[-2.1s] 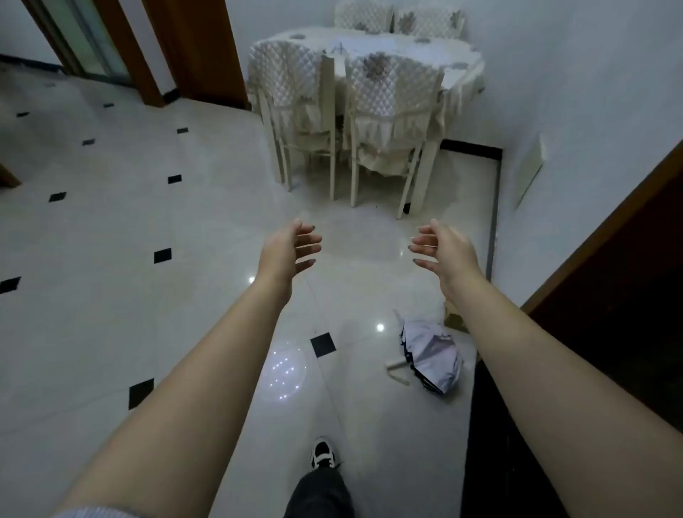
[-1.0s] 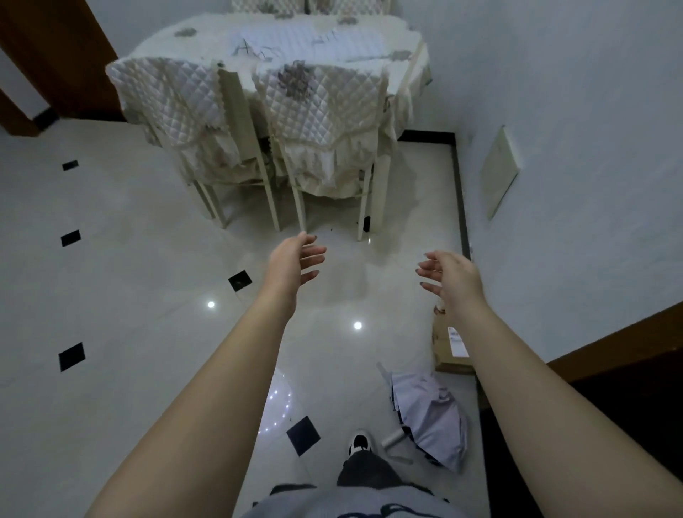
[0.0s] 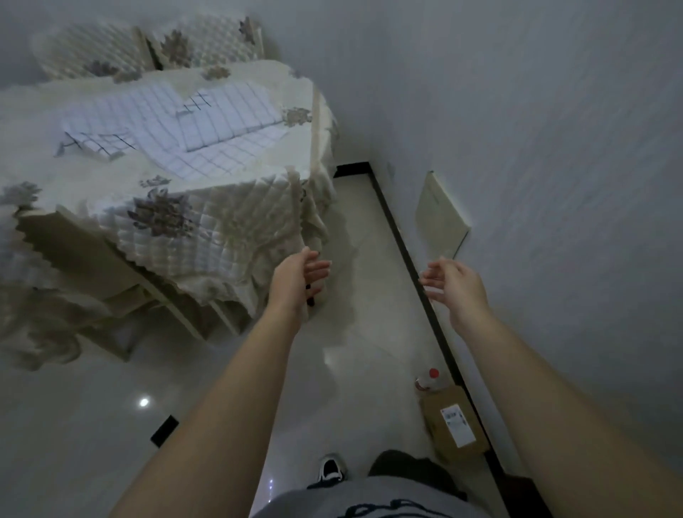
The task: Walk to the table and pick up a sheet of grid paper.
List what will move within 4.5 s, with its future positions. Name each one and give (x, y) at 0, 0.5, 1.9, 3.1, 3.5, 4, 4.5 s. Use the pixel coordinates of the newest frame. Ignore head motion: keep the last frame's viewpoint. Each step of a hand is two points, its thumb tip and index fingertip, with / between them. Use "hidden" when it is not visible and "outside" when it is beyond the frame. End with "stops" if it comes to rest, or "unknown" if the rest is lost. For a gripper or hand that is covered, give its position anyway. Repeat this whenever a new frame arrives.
left hand: (307, 250)/(320, 255) (352, 181)/(361, 187) (333, 62)/(338, 64) (241, 59)/(246, 60) (224, 66)/(227, 67) (235, 81)/(234, 83) (260, 101)/(260, 115)
right hand: (441, 261)/(428, 266) (441, 190)/(429, 195) (386, 68)/(381, 71) (264, 50)/(264, 52) (241, 57)/(242, 59) (226, 70)/(228, 71) (225, 71)/(226, 73)

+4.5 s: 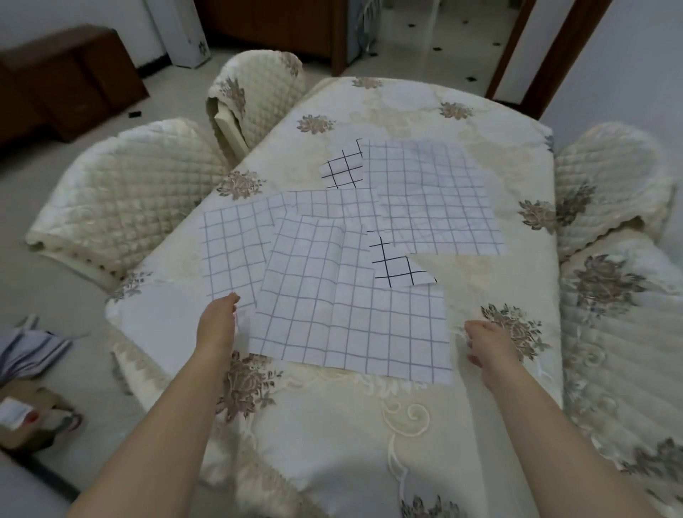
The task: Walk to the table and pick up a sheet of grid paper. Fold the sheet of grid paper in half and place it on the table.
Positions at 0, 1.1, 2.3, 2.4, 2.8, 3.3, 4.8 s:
white grid-patterned sheet: (350, 301) (358, 299) (410, 309) (410, 309) (412, 310) (430, 305) (442, 285)
left hand: (234, 294)/(241, 298) (281, 316)/(295, 324) (325, 315)/(332, 318) (321, 316)/(322, 318) (334, 299)/(329, 312) (422, 312)/(425, 315) (405, 333)/(410, 353)
right hand: (464, 325)/(461, 325) (441, 345)/(443, 347) (515, 375)/(515, 371) (522, 378)/(522, 372) (519, 370)/(518, 365) (452, 329)/(451, 328) (507, 292)/(510, 293)

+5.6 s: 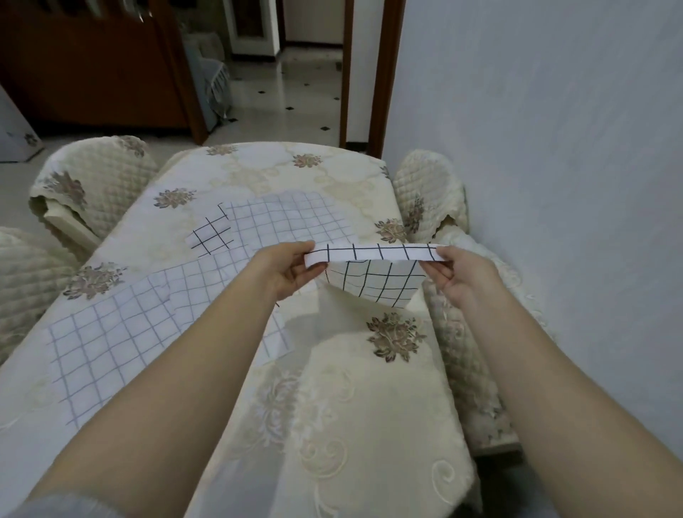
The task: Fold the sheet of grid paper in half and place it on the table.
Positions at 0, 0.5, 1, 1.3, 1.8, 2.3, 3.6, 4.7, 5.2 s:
white grid-patterned sheet: (375, 269) (370, 206) (381, 216) (373, 273) (370, 314) (376, 336) (376, 343) (370, 345) (370, 345)
left hand: (317, 249)/(317, 252) (323, 146)/(324, 150) (323, 192)/(325, 199) (323, 266)/(326, 271) (323, 340)/(321, 343) (327, 381)/(323, 384) (314, 394)/(313, 396) (342, 406)/(335, 372) (277, 352)/(285, 350)
right hand: (434, 252)/(433, 252) (441, 157)/(441, 158) (448, 201)/(449, 200) (437, 283)/(435, 282) (436, 351)/(432, 346) (438, 390)/(437, 386) (449, 407)/(447, 420) (396, 409)/(412, 376) (363, 346)/(358, 344)

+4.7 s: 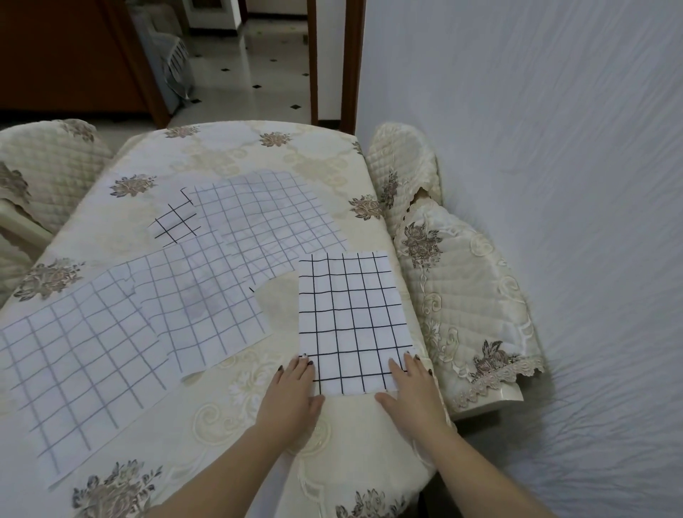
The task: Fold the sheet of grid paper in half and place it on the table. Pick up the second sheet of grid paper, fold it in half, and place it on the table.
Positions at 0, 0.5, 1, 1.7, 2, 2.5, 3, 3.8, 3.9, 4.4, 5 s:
white grid-patterned sheet: (144, 329) (144, 329) (144, 329) (144, 329) (144, 329) (144, 329) (144, 329) (141, 330) (143, 330) (139, 324) (111, 329)
left hand: (322, 387)/(314, 355) (249, 339)/(258, 337) (26, 499)/(47, 478) outside outside outside outside/(5, 387) (23, 422)/(20, 421) (41, 423)/(42, 426) (34, 423)/(36, 428) outside
right hand: (376, 385)/(391, 352) (338, 326)/(334, 324) (166, 380)/(157, 384) outside outside (55, 379)/(55, 382) (188, 344)/(184, 345) (247, 325)/(263, 311) (246, 324)/(254, 320) (241, 318)/(253, 315) (225, 346)/(228, 349)

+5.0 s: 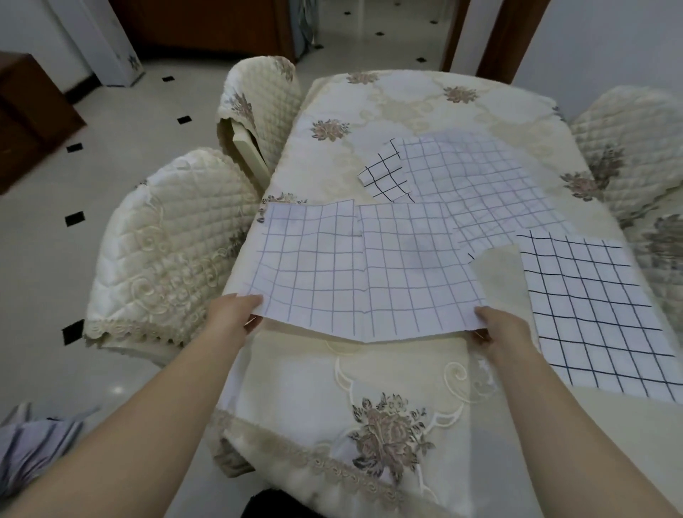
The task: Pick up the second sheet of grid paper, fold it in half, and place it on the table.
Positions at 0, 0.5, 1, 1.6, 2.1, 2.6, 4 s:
white grid-patterned sheet: (363, 269) (344, 273) (335, 257) (341, 257) (343, 253) (366, 231) (324, 145)
left hand: (263, 299)/(255, 294) (250, 260)/(252, 258) (329, 248)/(331, 247) (302, 265)/(313, 264) (319, 325)/(334, 330) (298, 245)/(296, 250) (246, 121)/(253, 119)
right hand: (469, 310)/(475, 314) (426, 311)/(426, 311) (337, 251)/(329, 260) (365, 250)/(361, 250) (383, 243)/(381, 239) (414, 246)/(416, 247) (380, 145)/(384, 144)

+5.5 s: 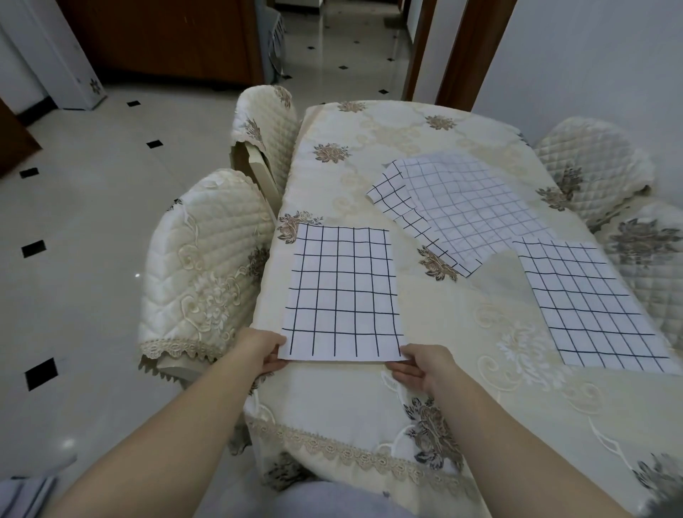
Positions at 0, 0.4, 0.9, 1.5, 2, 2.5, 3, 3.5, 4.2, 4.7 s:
left hand: (287, 344)/(283, 343) (272, 317)/(269, 326) (341, 331)/(325, 303) (332, 272)/(322, 251) (333, 245)/(328, 229) (317, 241)/(304, 225) (337, 275)/(326, 253) (326, 317)/(318, 289) (329, 334)/(306, 297) (329, 324)/(309, 287)
right hand: (403, 360)/(405, 358) (410, 330)/(416, 344) (345, 327)/(349, 300) (349, 272)/(358, 252) (338, 246)/(339, 233) (357, 252)/(369, 230) (342, 279)/(347, 254) (348, 318)/(355, 289) (357, 338)/(375, 304) (357, 328)/(375, 296)

